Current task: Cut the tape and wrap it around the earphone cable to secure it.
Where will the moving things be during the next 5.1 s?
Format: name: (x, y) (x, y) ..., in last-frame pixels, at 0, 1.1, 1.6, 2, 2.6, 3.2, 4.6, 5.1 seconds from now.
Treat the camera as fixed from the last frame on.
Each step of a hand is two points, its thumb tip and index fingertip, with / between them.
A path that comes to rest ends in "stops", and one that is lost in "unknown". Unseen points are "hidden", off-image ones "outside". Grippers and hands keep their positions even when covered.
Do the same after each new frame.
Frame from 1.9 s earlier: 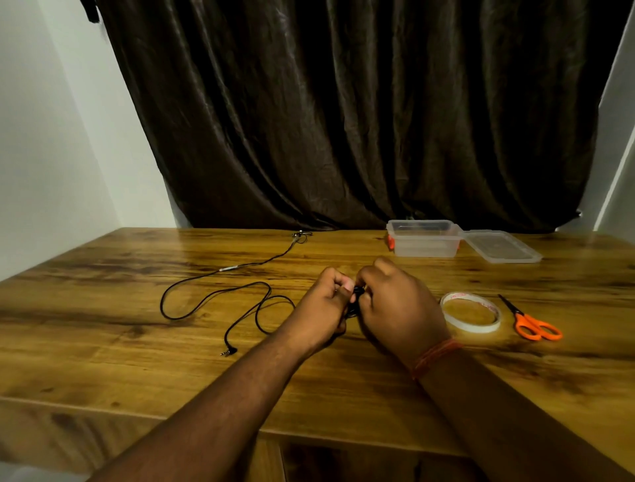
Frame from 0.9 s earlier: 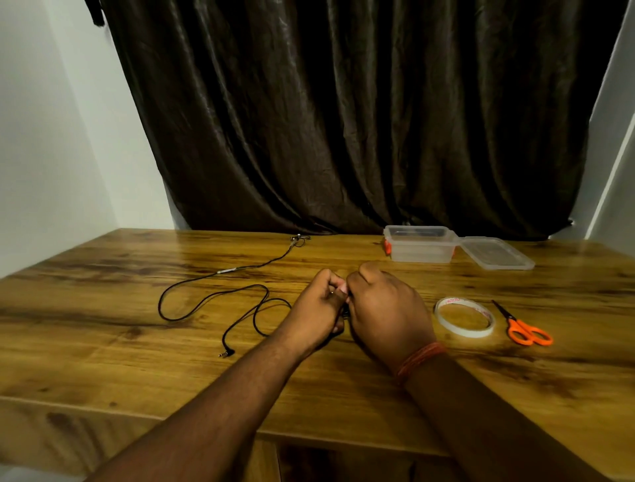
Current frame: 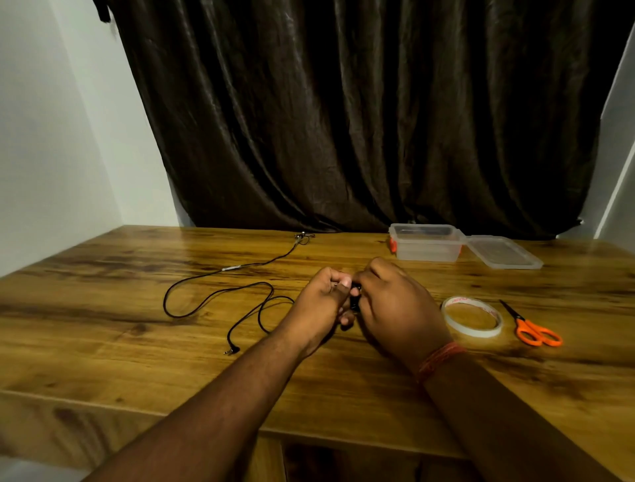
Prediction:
coiled black earphones: (354, 297) (356, 287) (357, 284) (358, 281) (357, 280) (359, 280) stops
right hand: (361, 293)/(360, 288) (367, 273)/(365, 283) (367, 283)/(367, 284) (364, 283)/(360, 286) (365, 286)/(359, 288) (365, 285)/(360, 289) (364, 287)/(365, 286) (363, 291)/(364, 289)

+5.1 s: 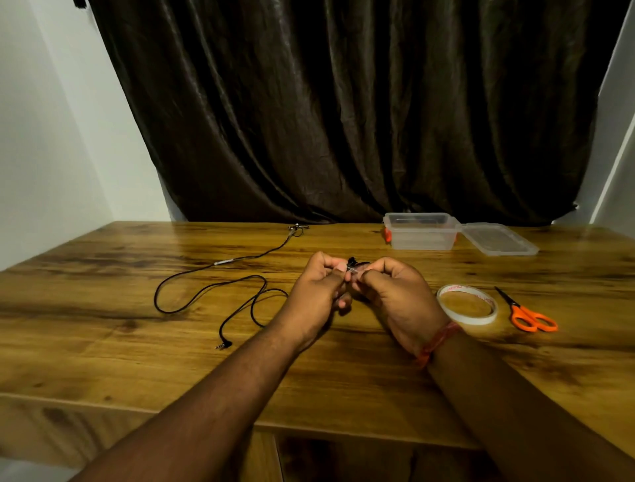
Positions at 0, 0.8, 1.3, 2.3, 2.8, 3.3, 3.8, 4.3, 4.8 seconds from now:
coiled black earphones: (354, 267) (363, 280) (369, 293) (374, 298) (377, 298) (378, 301) (368, 305) (361, 307) (371, 310)
left hand: (344, 267)/(347, 265) (348, 272)/(349, 274) (354, 279)/(350, 277) (362, 283)/(362, 281) (364, 288)/(365, 291) (362, 285)/(362, 288) (359, 285)/(356, 285) (352, 281)/(351, 280) (361, 285)/(359, 284)
right hand: (356, 282)/(357, 279) (374, 281)/(365, 255) (364, 286)/(360, 277) (371, 282)/(368, 280) (371, 278)/(365, 282) (371, 273)/(367, 280) (366, 276)/(363, 279) (362, 285)/(359, 283) (366, 293)/(368, 287)

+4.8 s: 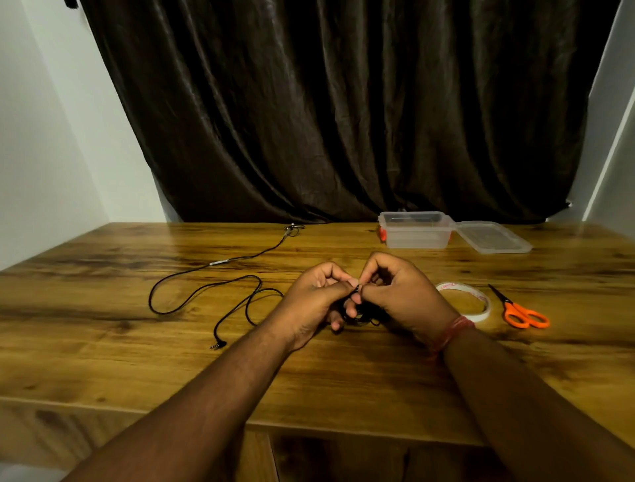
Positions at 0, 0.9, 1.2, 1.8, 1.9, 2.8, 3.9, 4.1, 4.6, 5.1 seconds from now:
coiled black earphones: (365, 308) (361, 298) (355, 288) (358, 286) (357, 289) (353, 295) (355, 299) (348, 297) (336, 287) (319, 269)
roll of clear tape: (462, 302) (462, 302) (462, 302) (462, 302) (462, 302) (462, 302) (462, 302) (462, 302) (455, 300) (349, 280)
left hand: (355, 284)/(353, 283) (351, 273)/(351, 272) (342, 269)/(342, 270) (342, 273)/(341, 269) (343, 272)/(343, 269) (348, 276)/(345, 273) (341, 272)/(358, 284) (336, 270)/(350, 282) (328, 259)/(340, 278) (350, 280)/(337, 267)
right hand: (360, 292)/(361, 285) (358, 272)/(353, 266) (360, 271)/(363, 265) (363, 271)/(362, 266) (361, 273)/(360, 268) (355, 280)/(354, 272) (358, 278)/(355, 272) (360, 275)/(353, 263) (446, 320)/(453, 318) (352, 293)/(353, 291)

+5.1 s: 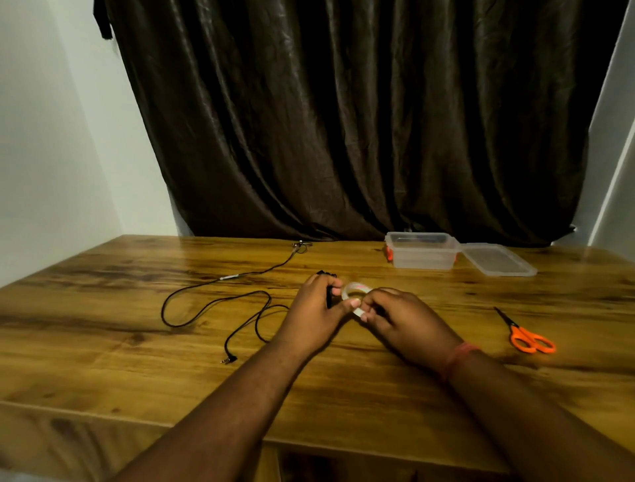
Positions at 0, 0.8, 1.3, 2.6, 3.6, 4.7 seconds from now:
coiled black earphones: (328, 287) (334, 295) (345, 300) (335, 288) stops
roll of clear tape: (358, 300) (375, 300) (373, 309) (381, 300) (382, 311) (379, 308)
orange-handled scissors: (525, 335) (525, 335) (525, 335) (525, 335) (517, 335) (411, 308)
left hand: (358, 299)/(346, 286) (354, 294)/(351, 299) (365, 303)/(362, 305) (331, 276)/(333, 279) (339, 283)/(343, 284) (336, 281)/(339, 283)
right hand: (361, 313)/(361, 311) (386, 307)/(379, 306) (374, 305)/(371, 310) (397, 284)/(397, 308) (518, 346)/(541, 348) (399, 333)/(391, 336)

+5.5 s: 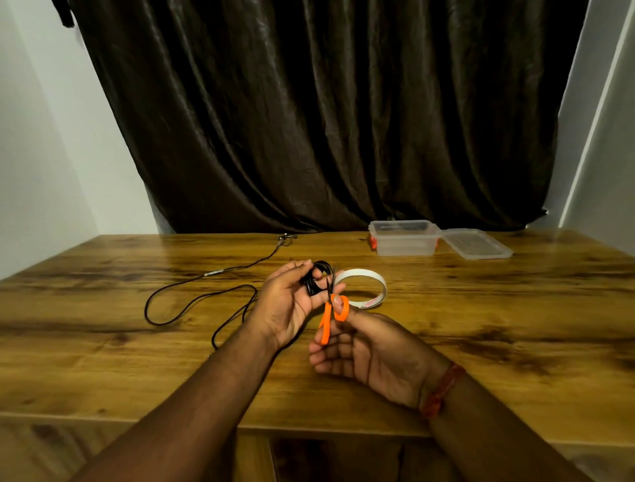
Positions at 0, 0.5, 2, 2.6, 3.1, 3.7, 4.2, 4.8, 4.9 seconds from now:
coiled black earphones: (317, 278) (319, 277) (323, 281) (331, 290) (328, 293) (330, 301) (340, 302) (338, 295) (338, 294)
roll of clear tape: (361, 288) (366, 289) (365, 290) (389, 305) (439, 306) (450, 301) stops
orange-handled scissors: (331, 306) (338, 302) (497, 322) (503, 322) stops
left hand: (315, 265)/(316, 268) (315, 264)/(317, 268) (318, 270)/(321, 271) (326, 274)/(330, 281) (326, 275)/(331, 284) (336, 284)/(337, 286) (339, 284)/(340, 285) (335, 283)/(338, 284) (333, 281)/(337, 283)
right hand: (332, 299)/(313, 340) (332, 300)/(320, 329) (494, 313)/(506, 307) (392, 310)/(387, 304) (429, 316)/(427, 309) (329, 282)/(328, 271) (340, 282)/(350, 283) (345, 284)/(347, 287) (347, 281)/(349, 286)

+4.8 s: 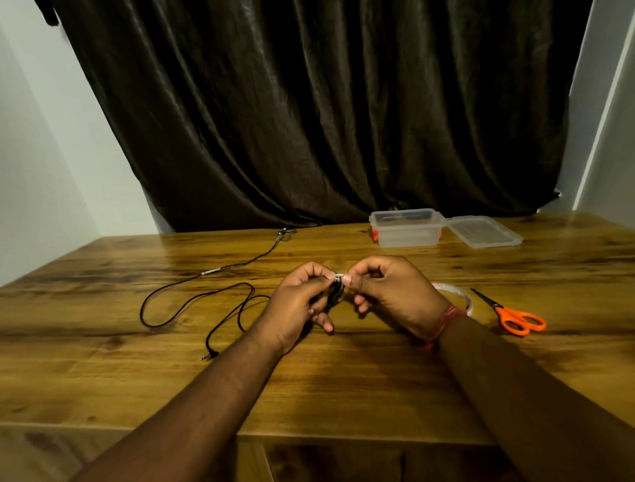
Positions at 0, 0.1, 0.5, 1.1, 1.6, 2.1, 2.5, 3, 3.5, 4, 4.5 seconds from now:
left hand: (331, 278)/(334, 280) (329, 277)/(333, 279) (332, 280)/(334, 281) (334, 281)/(334, 281) (334, 280)/(334, 281) (337, 285)/(338, 287) (342, 286)/(342, 289) (332, 280)/(335, 281) (339, 282)/(341, 285) (320, 270)/(333, 265) (329, 277)/(335, 274)
right hand: (342, 279)/(344, 282) (343, 276)/(345, 282) (352, 280)/(357, 280) (354, 278)/(359, 285) (355, 278)/(356, 271) (349, 283)/(340, 268) (345, 294)/(350, 292) (359, 277)/(362, 276) (360, 270)/(368, 270) (388, 251)/(391, 249) (364, 265)/(368, 270)

